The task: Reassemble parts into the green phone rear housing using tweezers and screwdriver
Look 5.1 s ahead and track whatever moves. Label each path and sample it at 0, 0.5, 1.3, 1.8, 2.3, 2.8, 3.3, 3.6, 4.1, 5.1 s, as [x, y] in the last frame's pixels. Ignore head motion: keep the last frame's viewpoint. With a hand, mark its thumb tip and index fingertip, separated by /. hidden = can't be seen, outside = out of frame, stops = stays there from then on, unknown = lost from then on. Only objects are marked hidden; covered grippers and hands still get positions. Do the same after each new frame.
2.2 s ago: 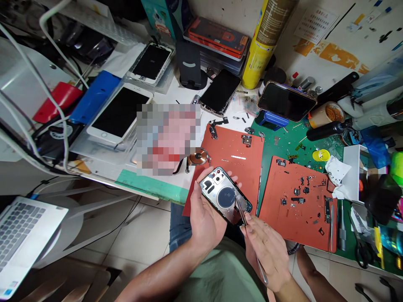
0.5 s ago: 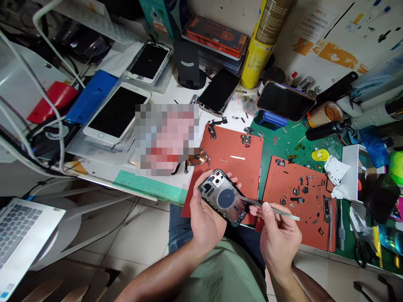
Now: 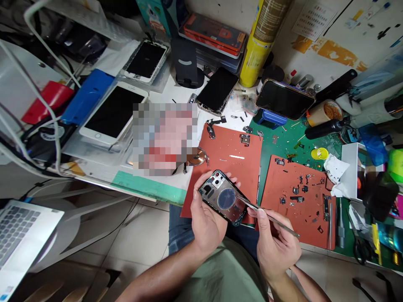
green phone rear housing: [224, 198] [222, 198] [226, 197] [225, 198] [225, 199] [224, 199] [224, 199] [224, 199] [226, 199] [248, 224]
metal tweezers: [268, 216] [273, 224] [239, 226] [270, 212] [267, 209] [264, 205] [265, 206] [263, 204] [274, 205] [291, 219]
left hand: [195, 187]/[210, 174] [206, 189]/[191, 170] [228, 195]/[232, 203] [228, 196]/[233, 202] [228, 195]/[233, 202] [227, 195]/[233, 200] [228, 195]/[233, 202] [228, 195]/[233, 199] [224, 199]/[224, 182] [247, 221]/[255, 199]
right hand: [258, 214]/[261, 212] [262, 222]/[267, 218] [242, 242]/[235, 249] [270, 210]/[269, 210] [266, 206]/[264, 207] [264, 202]/[262, 203] [265, 204]/[263, 206] [261, 200]/[259, 202] [275, 203]/[273, 206] [284, 216]/[284, 216]

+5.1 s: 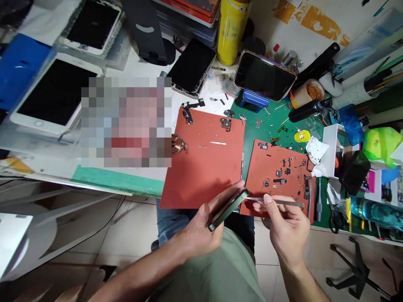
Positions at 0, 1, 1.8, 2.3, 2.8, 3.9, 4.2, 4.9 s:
green phone rear housing: [228, 210] [229, 215] [229, 216] [230, 217] hidden [226, 214] [211, 197] [213, 189]
metal tweezers: [272, 201] [266, 197] [266, 201] [263, 205] [260, 203] [271, 205] [311, 204] [277, 153]
left hand: [227, 207]/[236, 185] [206, 208]/[236, 188] [212, 209]/[237, 188] [214, 208]/[238, 187] unknown
right hand: [265, 199]/[266, 199] [251, 193]/[252, 197] [251, 197]/[250, 198] [249, 199]/[245, 200] [247, 198]/[243, 202] [256, 203]/[254, 201] [313, 198]/[299, 204] [272, 158]/[269, 161]

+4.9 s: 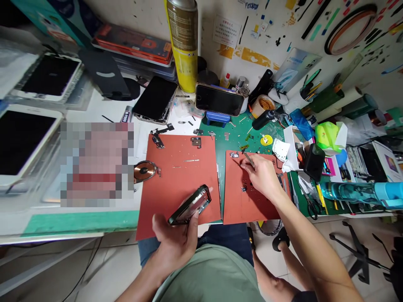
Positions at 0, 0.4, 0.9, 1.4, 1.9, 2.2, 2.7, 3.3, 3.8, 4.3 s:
metal tweezers: [248, 159] [240, 227] [232, 230] [229, 232] [237, 221] [234, 225] [232, 220] [234, 216] [239, 213] [236, 215]
left hand: [203, 219]/[184, 205] [206, 221]/[215, 209] [205, 221]/[212, 219] [202, 222]/[213, 218] [203, 220]/[212, 218] [203, 220]/[213, 218] [202, 220]/[213, 218] [203, 220]/[213, 217] [206, 219]/[214, 209] [203, 221]/[215, 210]
right hand: [245, 164]/[243, 168] [229, 220]/[226, 212] [222, 224]/[217, 215] [221, 225]/[211, 223] [218, 219]/[214, 230] [220, 223]/[212, 227] [219, 220]/[213, 227] [216, 218]/[210, 223] [216, 215]/[211, 220] [214, 215]/[207, 220]

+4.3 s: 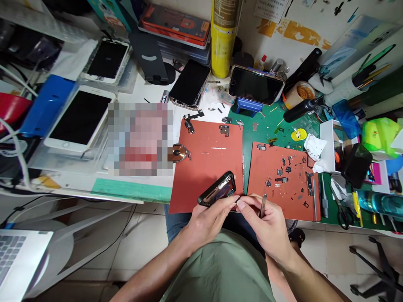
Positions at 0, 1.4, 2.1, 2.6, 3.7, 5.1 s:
green phone rear housing: [217, 190] [223, 194] [221, 200] [218, 195] [221, 189] [227, 193]
metal tweezers: [263, 206] [247, 193] [248, 191] [249, 191] [263, 208] [263, 205]
small black phone component: [237, 200] [234, 192] [233, 192] [232, 192] hidden hidden
left hand: [227, 206]/[239, 198] [221, 206]/[240, 196] [217, 208]/[233, 196] [221, 208]/[234, 197] [215, 209]/[231, 196] [217, 209]/[234, 192]
right hand: [240, 203]/[233, 206] [238, 193]/[235, 201] [235, 191]/[232, 196] [236, 192]/[232, 196] [251, 205]/[250, 202] [248, 202]/[247, 198]

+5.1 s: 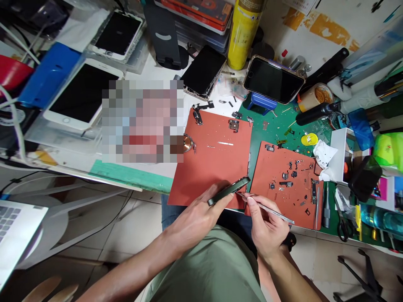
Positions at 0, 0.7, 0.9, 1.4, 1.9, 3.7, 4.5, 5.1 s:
green phone rear housing: [229, 190] [226, 188] [226, 187] [227, 189] [222, 182] [228, 182] stops
metal tweezers: [266, 208] [267, 209] [267, 209] [265, 209] [264, 207] hidden [275, 217] [244, 211]
left hand: [217, 206]/[236, 191] [217, 203]/[237, 190] [219, 202]/[240, 189] [217, 204]/[237, 191] [217, 203]/[232, 197] [213, 208]/[226, 194] [224, 208]/[234, 208] [230, 208]/[236, 209]

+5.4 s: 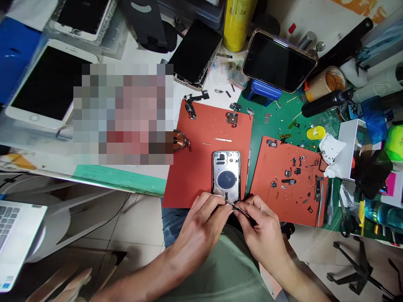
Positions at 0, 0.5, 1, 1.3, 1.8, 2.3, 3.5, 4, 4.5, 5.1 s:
metal tweezers: [244, 213] [243, 213] [244, 222] [243, 218] [240, 216] [239, 218] [266, 165] [250, 160] [254, 158] [254, 158]
left hand: [227, 210]/[234, 211] [228, 209]/[233, 210] [224, 211]/[232, 207] [222, 211]/[232, 211] [220, 210]/[233, 212] [221, 209]/[234, 212] [208, 216]/[228, 206] [201, 209]/[218, 206] [220, 217]/[224, 220] [205, 205]/[207, 189]
right hand: [240, 210]/[229, 206] [241, 210]/[229, 206] [246, 214]/[233, 202] [246, 214]/[233, 200] [248, 215]/[233, 196] [249, 216]/[232, 195] [264, 172]/[260, 175] [258, 163]/[253, 164] [243, 200]/[233, 210] [243, 185]/[239, 189]

